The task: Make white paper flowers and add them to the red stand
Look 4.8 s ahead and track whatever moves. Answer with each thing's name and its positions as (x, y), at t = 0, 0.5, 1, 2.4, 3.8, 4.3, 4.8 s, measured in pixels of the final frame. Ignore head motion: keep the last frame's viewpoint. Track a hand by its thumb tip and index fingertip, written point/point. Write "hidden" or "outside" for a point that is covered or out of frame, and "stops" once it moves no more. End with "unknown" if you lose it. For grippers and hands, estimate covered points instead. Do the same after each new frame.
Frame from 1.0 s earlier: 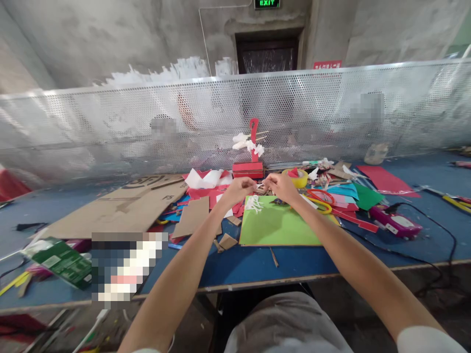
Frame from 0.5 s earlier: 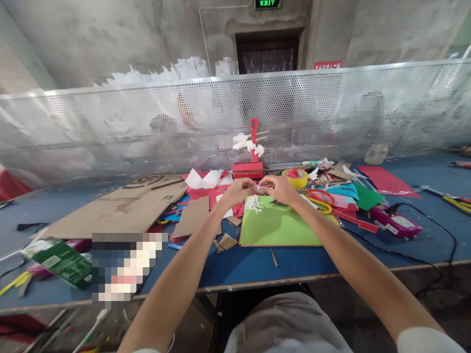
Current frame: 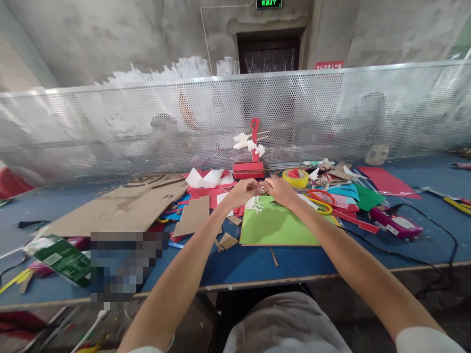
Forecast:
left hand: (259, 190)/(260, 191) (256, 192)/(256, 190) (196, 207)/(180, 203) unknown

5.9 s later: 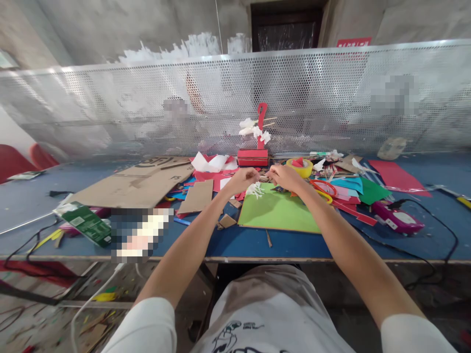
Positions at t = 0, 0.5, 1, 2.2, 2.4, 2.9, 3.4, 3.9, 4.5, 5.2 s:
white paper strip: (264, 175) (277, 178) (276, 177) (263, 171) (264, 169) stops
right hand: (267, 172)/(271, 179) (296, 183)/(302, 182) (300, 184)/(303, 186) (263, 170)/(266, 169) (266, 169)/(267, 167) (264, 171)/(266, 169) (263, 170)/(263, 172) stops

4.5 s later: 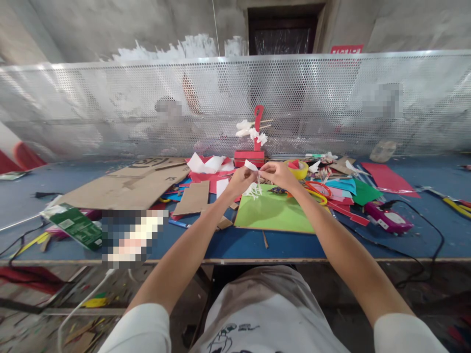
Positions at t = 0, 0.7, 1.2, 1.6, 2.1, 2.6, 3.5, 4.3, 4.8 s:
white paper strip: (255, 171) (258, 169) (258, 168) (257, 169) (258, 174) (257, 173) (256, 172) (236, 163) (245, 169)
thin white paper strip layer: hidden hidden hidden hidden hidden hidden hidden (281, 159) (290, 153)
left hand: (258, 174)/(257, 176) (260, 174)/(255, 175) (258, 173)/(255, 175) (259, 173)/(257, 175) (259, 174)/(258, 175) (258, 173)/(258, 176) (259, 174)/(254, 174) (238, 164)/(235, 164) (245, 162)/(246, 164)
right hand: (259, 173)/(260, 175) (261, 173)/(260, 176) (261, 172)/(262, 172) (260, 172)/(260, 172) (260, 171)/(260, 173) (259, 171)/(259, 174) (260, 174)/(261, 170) (290, 157)/(289, 153) (290, 157)/(292, 159)

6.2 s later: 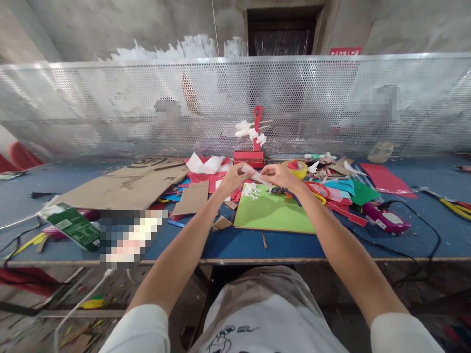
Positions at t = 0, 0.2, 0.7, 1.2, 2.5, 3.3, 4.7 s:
white paper strip: (254, 175) (254, 176) (258, 179) (258, 180) (261, 179) (264, 173) (258, 175)
left hand: (256, 172)/(254, 172) (255, 172)/(253, 171) (259, 183)/(257, 184) (259, 186)/(257, 185) (259, 184)/(258, 183) (261, 185)/(263, 180) (254, 176)/(255, 175)

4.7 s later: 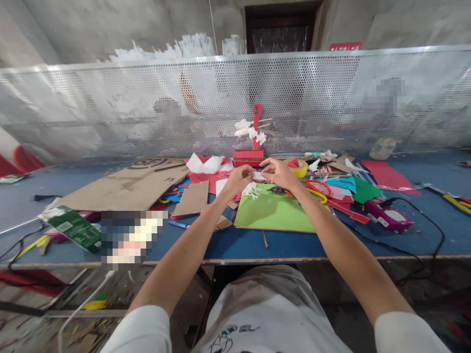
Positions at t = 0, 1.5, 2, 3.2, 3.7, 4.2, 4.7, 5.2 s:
right hand: (262, 175)/(261, 167) (259, 175)/(257, 175) (261, 173)/(259, 174) (258, 172)/(264, 181) (259, 174)/(259, 176) (257, 176)/(257, 177) (260, 174)/(259, 175) (258, 175)/(260, 180)

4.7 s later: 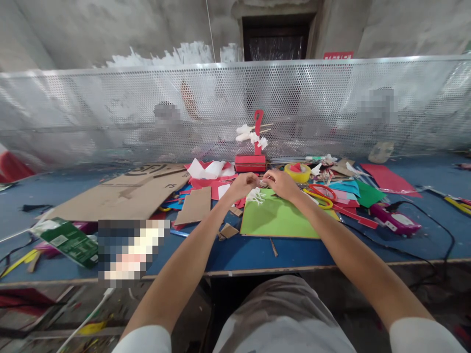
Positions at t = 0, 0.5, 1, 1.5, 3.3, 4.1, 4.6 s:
white paper strip: (261, 179) (261, 181) (263, 179) (261, 179) (272, 182) (265, 185) (263, 182)
left hand: (259, 183)/(259, 183) (262, 183)/(259, 184) (262, 182)/(259, 183) (258, 180)/(257, 183) (249, 184)/(251, 185) (262, 182)/(262, 177) (264, 184)/(263, 182)

